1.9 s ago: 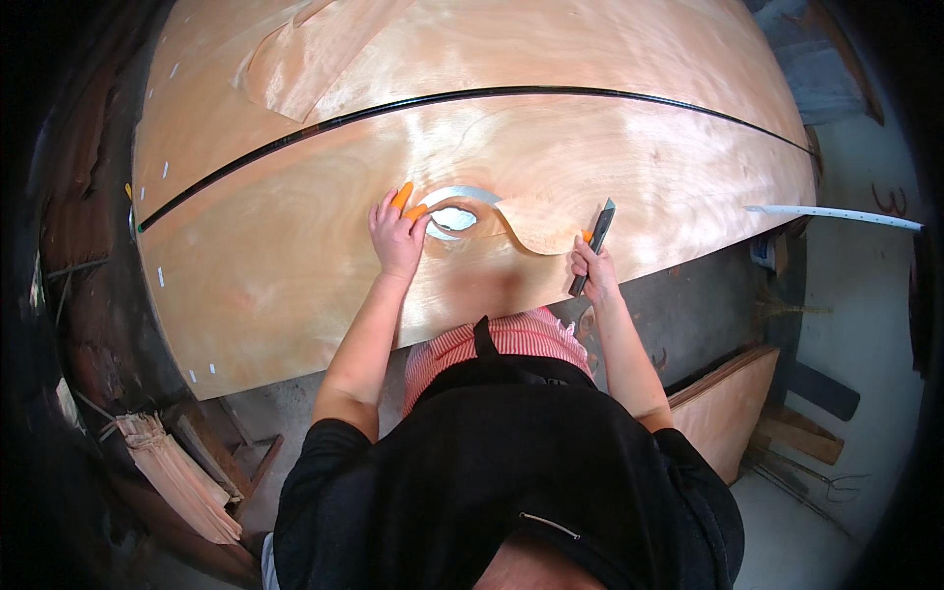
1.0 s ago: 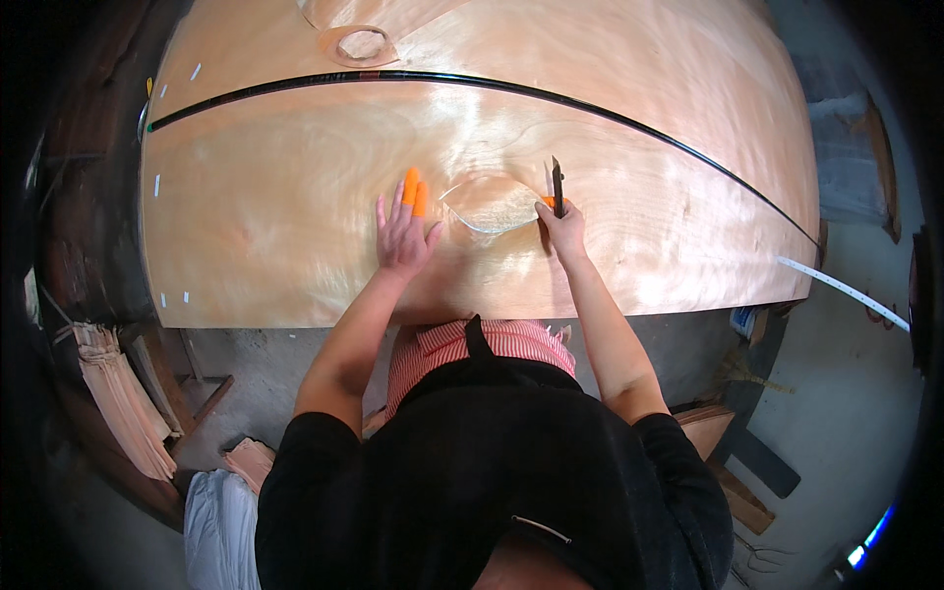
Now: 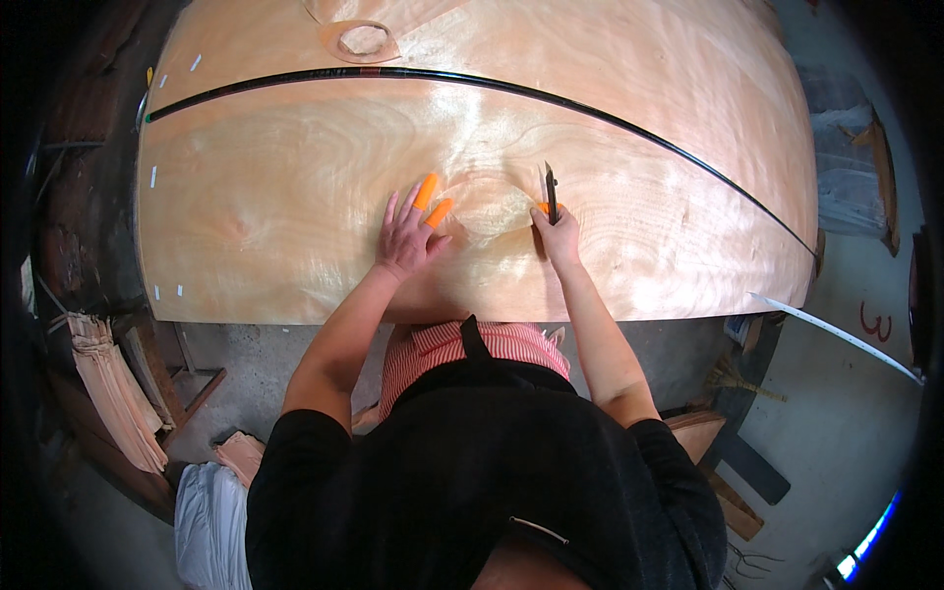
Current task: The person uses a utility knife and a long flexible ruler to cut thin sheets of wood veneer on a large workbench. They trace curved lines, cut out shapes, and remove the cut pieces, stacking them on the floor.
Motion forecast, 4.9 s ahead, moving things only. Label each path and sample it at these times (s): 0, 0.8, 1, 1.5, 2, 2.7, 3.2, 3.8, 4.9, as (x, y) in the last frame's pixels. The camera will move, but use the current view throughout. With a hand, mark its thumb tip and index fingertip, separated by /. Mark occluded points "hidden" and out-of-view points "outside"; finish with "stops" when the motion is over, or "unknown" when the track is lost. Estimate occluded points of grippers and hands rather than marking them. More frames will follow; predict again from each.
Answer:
black utility knife: (552, 196) (631, 275) (640, 327) (801, 323) (791, 342) (726, 302) (659, 274) (637, 296) (639, 296)
long white tape strip: (841, 333) (841, 333) (841, 333) (841, 333) (845, 371) (848, 335) (833, 335) (870, 371) (847, 330)
left hand: (449, 236)/(449, 202) (445, 234)/(446, 200) (446, 233)/(448, 201) (437, 225)/(440, 192) (429, 230)/(417, 191) (439, 220)/(419, 197) (694, 293)/(702, 270) (748, 263)/(747, 252) (518, 260)/(522, 216)
right hand: (533, 211)/(541, 216) (614, 273)/(612, 274) (626, 321)/(620, 322) (792, 310)/(794, 305) (792, 333)/(787, 327) (717, 291)/(710, 291) (651, 264)/(646, 261) (634, 281)/(629, 282) (622, 294)/(614, 297)

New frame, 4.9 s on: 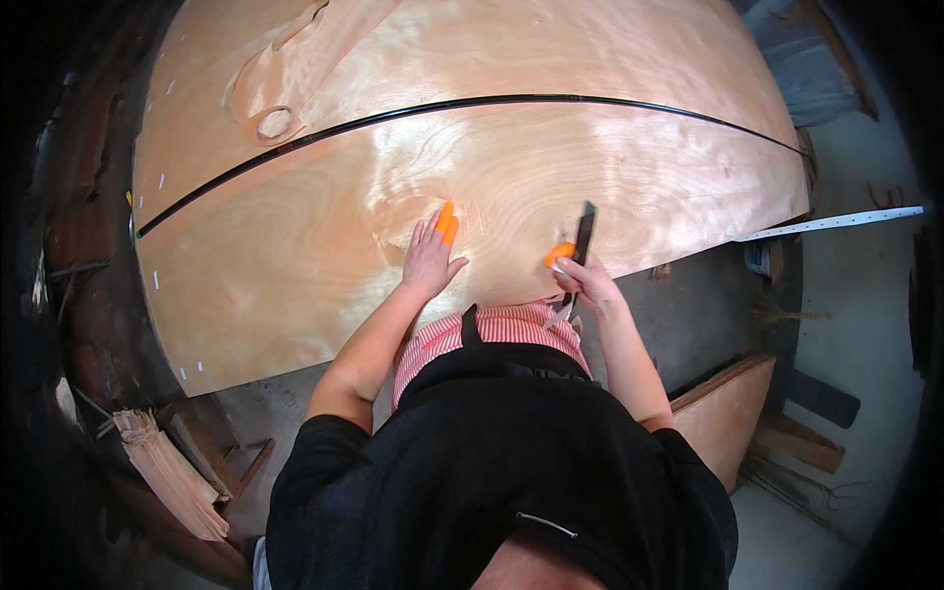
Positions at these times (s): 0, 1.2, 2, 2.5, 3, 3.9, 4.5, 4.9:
black utility knife: (580, 254) (481, 199) (520, 207) (438, 201) (462, 231) (408, 218) (455, 236) (500, 269)
small white tape piece: hidden (480, 236) (465, 214) stops
small white tape piece: hidden hidden (491, 210) (447, 203) (404, 198) stops
small white tape piece: hidden hidden hidden hidden (437, 233) (378, 221) (373, 232) (373, 232)
left hand: (466, 261)/(453, 220) (475, 257)/(468, 216) (455, 254)/(443, 220) (411, 231)/(409, 218) (415, 245)/(413, 224) (382, 275)/(369, 247) (382, 275)/(380, 246) (296, 134)/(263, 127)
right hand: (560, 257)/(555, 263) (475, 217)/(485, 214) (499, 217)/(500, 224) (424, 214)/(428, 220) (450, 241)/(452, 250) (398, 230)/(400, 239) (444, 246)/(450, 263) (490, 268)/(490, 285)

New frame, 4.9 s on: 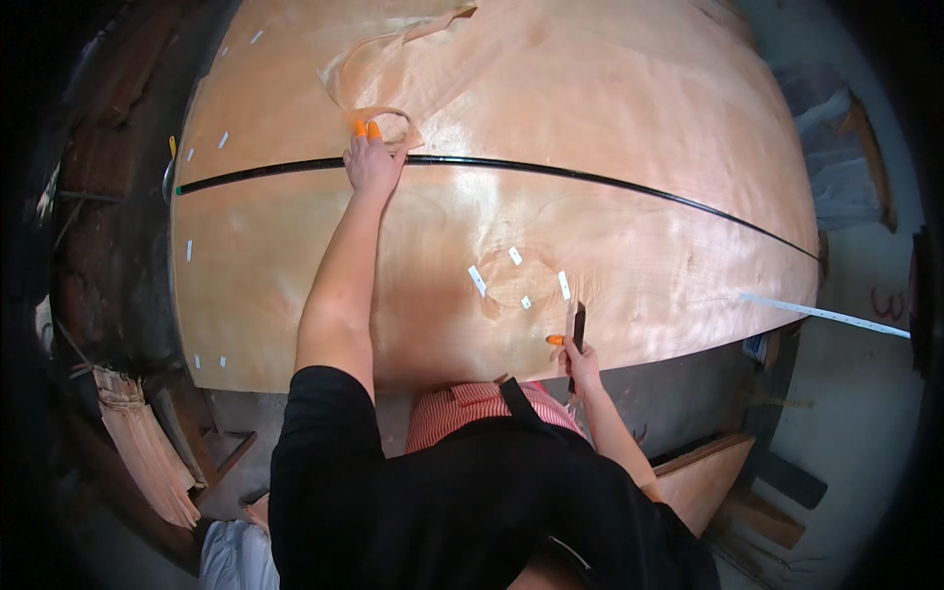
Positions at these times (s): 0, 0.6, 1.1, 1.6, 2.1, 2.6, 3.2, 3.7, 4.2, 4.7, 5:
black utility knife: (577, 339) (573, 357) (507, 402) (463, 422) (337, 375) (228, 319) (219, 323) (269, 252) stops
oval veneer cutout with a hole: (388, 127) (366, 175) (342, 433) hidden hidden hidden hidden hidden hidden hidden hidden
torn veneer scrap sheet: (410, 63) (410, 63) (410, 63) (410, 63) (410, 63) (410, 63) (410, 63) (410, 63) (411, 61) (372, 17) outside
left hand: (408, 146)/(372, 125) (353, 182)/(348, 178) (331, 434)/(335, 426) (303, 492)/(311, 487) (258, 498)/(258, 493) (200, 457)/(208, 460) (160, 279)/(166, 271) (199, 157)/(208, 144) (341, 95)/(344, 68) outside outside
right hand: (568, 337)/(564, 352) (563, 361)/(557, 369) (503, 412)/(502, 413) (459, 434)/(457, 435) (310, 423)/(295, 409) (235, 323)/(228, 302) (220, 325)/(227, 311) (265, 267)/(277, 251) stops

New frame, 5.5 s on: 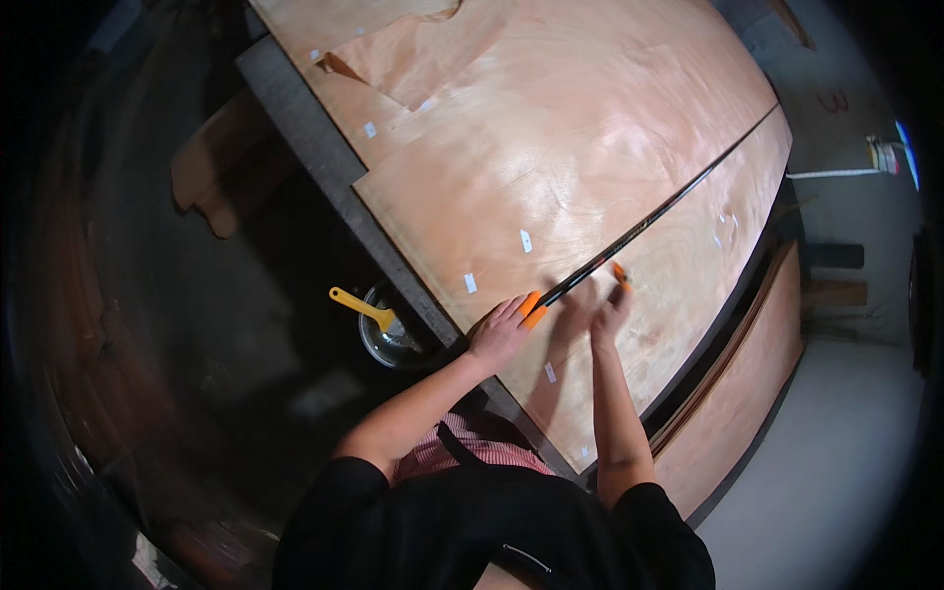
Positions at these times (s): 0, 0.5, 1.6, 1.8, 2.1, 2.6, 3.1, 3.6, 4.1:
black utility knife: (621, 280) (391, 215) (577, 444) (564, 423) (606, 456) (646, 532) (666, 557) (663, 549) (661, 542)
long black rod with green cap: (649, 220) (635, 245) (466, 367) (494, 410) (516, 439) (563, 503) (601, 552) (607, 555) (613, 549)
large veneer sheet: (634, 221) (623, 228) (728, 332) (743, 338) (752, 360) (751, 459) (749, 453) (728, 437) (718, 444)
left hand: (523, 332)/(538, 307) (428, 414)/(419, 398) (497, 438)/(493, 419) (514, 483)/(520, 455) (496, 481)/(502, 463) (587, 503)/(587, 494) (617, 469)/(608, 468) (590, 427)/(576, 439) (577, 418)/(580, 422)
right hand: (592, 287)/(607, 268) (412, 221)/(422, 218) (565, 449)/(562, 436) (549, 430)/(554, 418) (589, 453)/(581, 453) (638, 526)/(632, 532) (661, 551)/(657, 553) (654, 541)/(652, 544) (656, 538)/(652, 541)

